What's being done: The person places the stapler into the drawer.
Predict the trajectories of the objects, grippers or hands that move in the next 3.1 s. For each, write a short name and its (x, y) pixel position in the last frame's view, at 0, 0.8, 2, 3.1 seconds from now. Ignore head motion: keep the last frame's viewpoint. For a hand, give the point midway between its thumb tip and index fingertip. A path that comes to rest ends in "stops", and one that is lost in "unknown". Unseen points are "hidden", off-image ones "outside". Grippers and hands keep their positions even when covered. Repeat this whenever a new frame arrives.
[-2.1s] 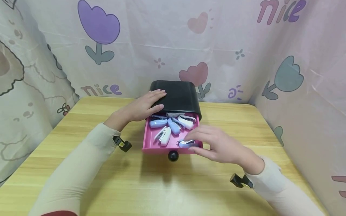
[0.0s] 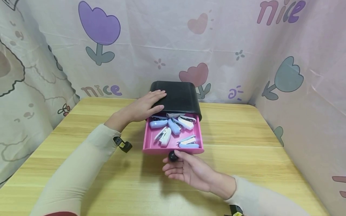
pink drawer with black knob: (173, 139) (173, 133) (173, 124) hidden
right hand: (167, 158) (166, 149) (167, 129) unknown

